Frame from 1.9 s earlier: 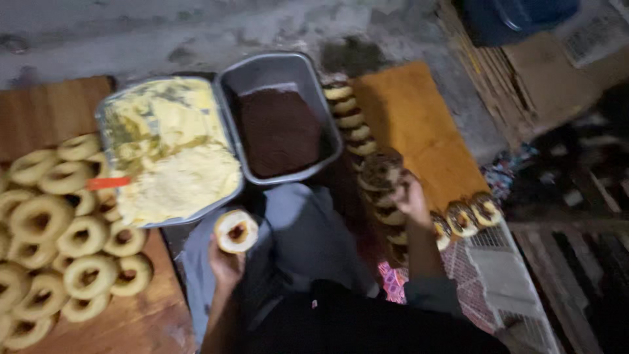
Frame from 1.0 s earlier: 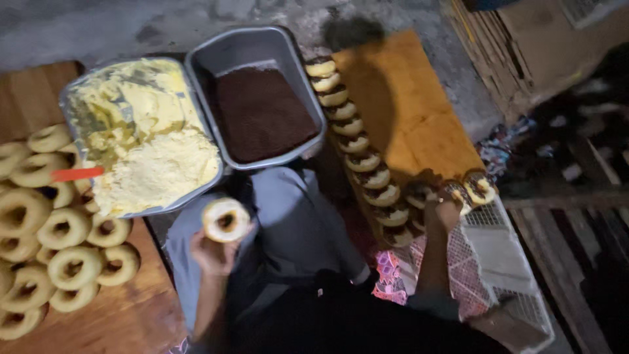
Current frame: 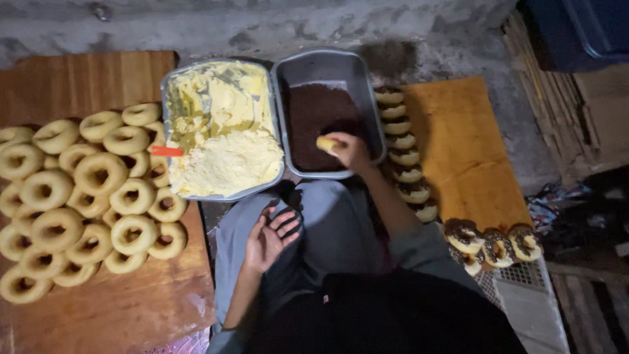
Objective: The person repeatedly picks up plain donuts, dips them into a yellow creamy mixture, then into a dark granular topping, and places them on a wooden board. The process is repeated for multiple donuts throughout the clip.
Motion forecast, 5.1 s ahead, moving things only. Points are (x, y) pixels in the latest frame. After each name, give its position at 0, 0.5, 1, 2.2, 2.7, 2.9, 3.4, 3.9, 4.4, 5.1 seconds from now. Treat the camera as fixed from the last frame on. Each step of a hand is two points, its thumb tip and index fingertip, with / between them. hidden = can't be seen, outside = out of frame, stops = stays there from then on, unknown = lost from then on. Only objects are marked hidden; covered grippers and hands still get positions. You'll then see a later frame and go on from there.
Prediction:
ring donut: (331, 144) (471, 199) (451, 210) (453, 218) stops
ring donut: (134, 234) (134, 234) (134, 234) (87, 235) (99, 242) (114, 241) (216, 221) (196, 223) (199, 219) (219, 217)
ring donut: (88, 243) (88, 243) (88, 243) hidden hidden (101, 237) (215, 225) (206, 228) (213, 225) (226, 219)
left hand: (262, 218)/(274, 209) (259, 213)/(274, 203) (204, 242)/(214, 235) (97, 234)/(64, 253) (105, 234)/(87, 251) (117, 232)/(89, 241) (199, 221)/(204, 214) (177, 221)/(205, 208) (186, 221)/(212, 205) (201, 215)/(225, 198)
right hand: (332, 149)/(327, 140) (488, 206)/(488, 200) (468, 216)/(474, 212) (397, 195)/(401, 188) (288, 212)/(282, 205) (281, 212)/(276, 206) (230, 232)/(226, 222) (220, 224)/(206, 219) (222, 223)/(208, 217) (242, 228)/(233, 215)

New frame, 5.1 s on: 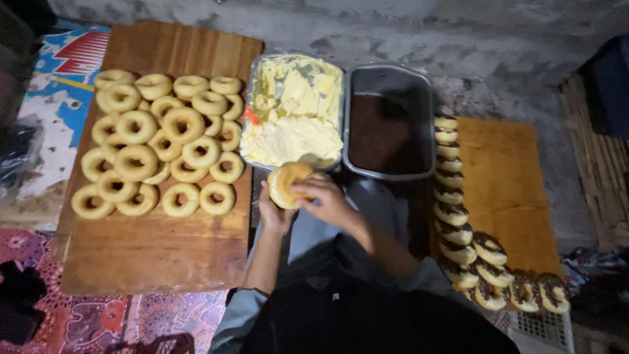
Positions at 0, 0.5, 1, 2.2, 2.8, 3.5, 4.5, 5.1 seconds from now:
ring donut: (294, 181) (332, 179) (372, 151) (486, 231) (483, 236) stops
ring donut: (281, 194) (304, 190) (310, 206) (318, 201) (375, 161) (416, 173) (475, 212) (474, 213)
ring donut: (200, 151) (200, 151) (200, 151) (200, 151) (200, 151) (200, 151) (200, 151) (186, 159)
left hand: (262, 183)/(285, 175) (281, 181)/(300, 174) (288, 197)/(309, 192) (298, 193)/(318, 186) (317, 190)/(329, 194) (310, 193)/(323, 190) (220, 205)/(224, 207) (181, 151)/(169, 157)
right hand: (302, 201)/(298, 187) (343, 195)/(334, 177) (370, 160)/(366, 154) (496, 235)/(507, 241) (395, 157)/(385, 152) (443, 173)/(435, 166) (488, 210)/(493, 203) (457, 217)/(464, 215)

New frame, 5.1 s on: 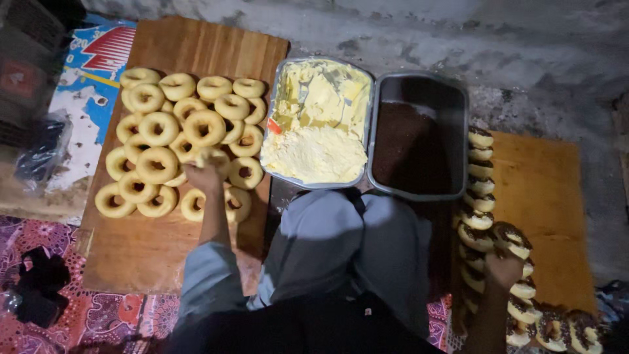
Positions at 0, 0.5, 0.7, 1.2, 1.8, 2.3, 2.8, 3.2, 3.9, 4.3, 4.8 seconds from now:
ring donut: (211, 162) (189, 171) (274, 215) (301, 204) (323, 161) (331, 161) (326, 186) (404, 164) (518, 209) (510, 215) (509, 223)
ring donut: (157, 164) (172, 164) (266, 196) (285, 210) (292, 201) (296, 200) (312, 204) (333, 214) (338, 212) (347, 210) (392, 229)
left hand: (206, 154)/(195, 158) (196, 171)/(157, 163) (273, 211)/(246, 192) (267, 200)/(284, 192) (272, 199)/(290, 187) (275, 199)/(291, 191) (296, 188)/(315, 182) (312, 202)/(331, 200) (312, 204)/(329, 201) (318, 201)/(335, 198) (367, 207)/(383, 212)
right hand: (492, 243)/(500, 242) (434, 213)/(434, 205) (352, 219)/(353, 199) (305, 218)/(300, 205) (314, 183)/(307, 173) (322, 178)/(317, 165) (330, 210)/(329, 184) (401, 164)/(404, 150) (534, 214)/(535, 205) (541, 215)/(546, 207) (427, 228)/(416, 220)

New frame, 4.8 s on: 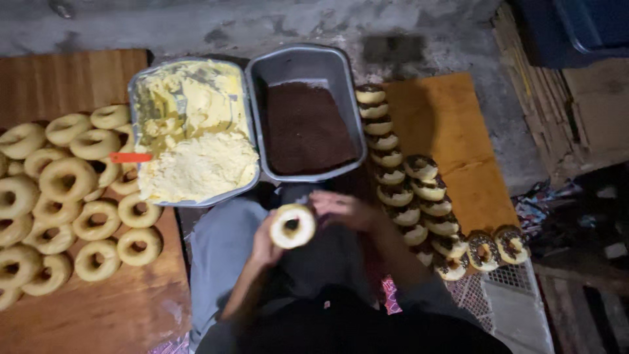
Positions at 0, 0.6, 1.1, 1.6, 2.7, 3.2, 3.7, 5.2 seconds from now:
ring donut: (292, 226) (296, 155) (405, 148) (413, 156) (407, 159) stops
ring donut: (140, 246) (140, 246) (140, 246) (140, 246) (99, 257) (198, 215) (184, 190) (189, 192)
ring donut: (97, 260) (97, 260) (97, 260) (97, 260) (85, 263) (177, 256) (185, 235) (196, 236)
left hand: (269, 210)/(289, 208) (234, 224)/(249, 217) (235, 220)/(250, 212) (214, 237)/(233, 225) (99, 254)/(73, 278) (163, 255)/(163, 250) (148, 238)/(172, 223) (160, 240)/(182, 224)
right hand: (332, 210)/(319, 205) (297, 162)/(289, 152) (420, 154)/(421, 145) (427, 155)/(430, 148) (321, 202)/(320, 190) (205, 233)/(202, 213) (187, 209)/(174, 201) (197, 209)/(179, 198)

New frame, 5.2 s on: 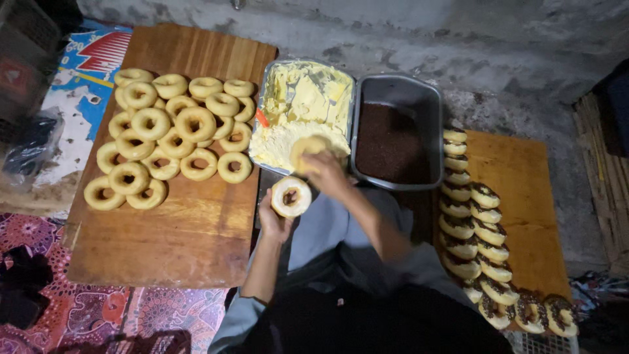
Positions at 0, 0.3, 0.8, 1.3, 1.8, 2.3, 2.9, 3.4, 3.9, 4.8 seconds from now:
ring donut: (311, 154) (302, 165) (347, 175) (380, 147) (483, 173) (494, 178) (488, 183) stops
ring donut: (291, 197) (289, 194) (320, 177) (344, 203) (342, 200) (349, 199) (380, 213) (397, 143) (394, 156) (489, 166)
left hand: (267, 188)/(287, 181) (265, 190)/(285, 183) (298, 171)/(319, 167) (324, 194)/(342, 194) (320, 193)/(336, 192) (327, 190)/(344, 190) (366, 196)/(373, 196) (334, 187)/(345, 192) (357, 199)/(356, 192) (340, 210)/(340, 199)
right hand: (308, 171)/(301, 157) (305, 191)/(294, 177) (354, 194)/(344, 176) (376, 156)/(374, 147) (498, 179)/(496, 169) (507, 177)/(511, 173) (402, 196)/(387, 193) (399, 152)/(396, 146) (402, 158)/(399, 152) (504, 164)/(507, 161)

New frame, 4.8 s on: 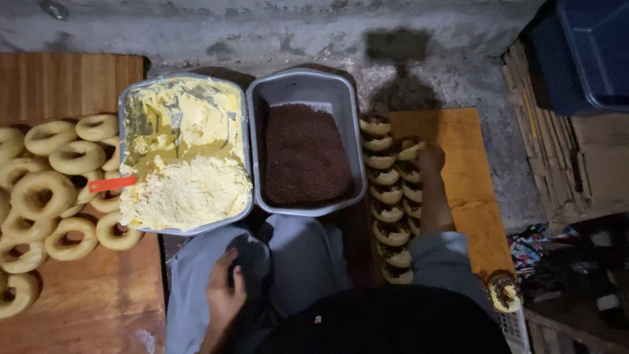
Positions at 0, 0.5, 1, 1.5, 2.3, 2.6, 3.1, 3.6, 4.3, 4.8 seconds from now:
ring donut: outside outside outside outside outside outside (76, 283) (199, 248) (131, 262) (125, 276)
ring donut: outside outside outside outside outside outside (47, 298) (154, 292) (138, 272) (144, 276)
ring donut: (14, 295) (14, 295) (14, 295) (14, 295) (14, 295) (15, 307) (88, 328) stops
left hand: (237, 267)/(234, 254) (230, 264)/(229, 256) (225, 267)/(223, 259) (150, 280)/(159, 274) outside (4, 290)/outside (85, 274)/(29, 306) (159, 271)/(156, 269) (121, 263)/(150, 242) (129, 262)/(155, 242)
right hand: (422, 146)/(425, 140) (397, 173)/(420, 142) (397, 174)/(423, 156) (289, 193)/(294, 192) (298, 193)/(307, 192) (297, 193)/(305, 192) (288, 194)/(294, 192) (207, 252)/(210, 237) (162, 258)/(151, 245) (163, 268)/(150, 259)

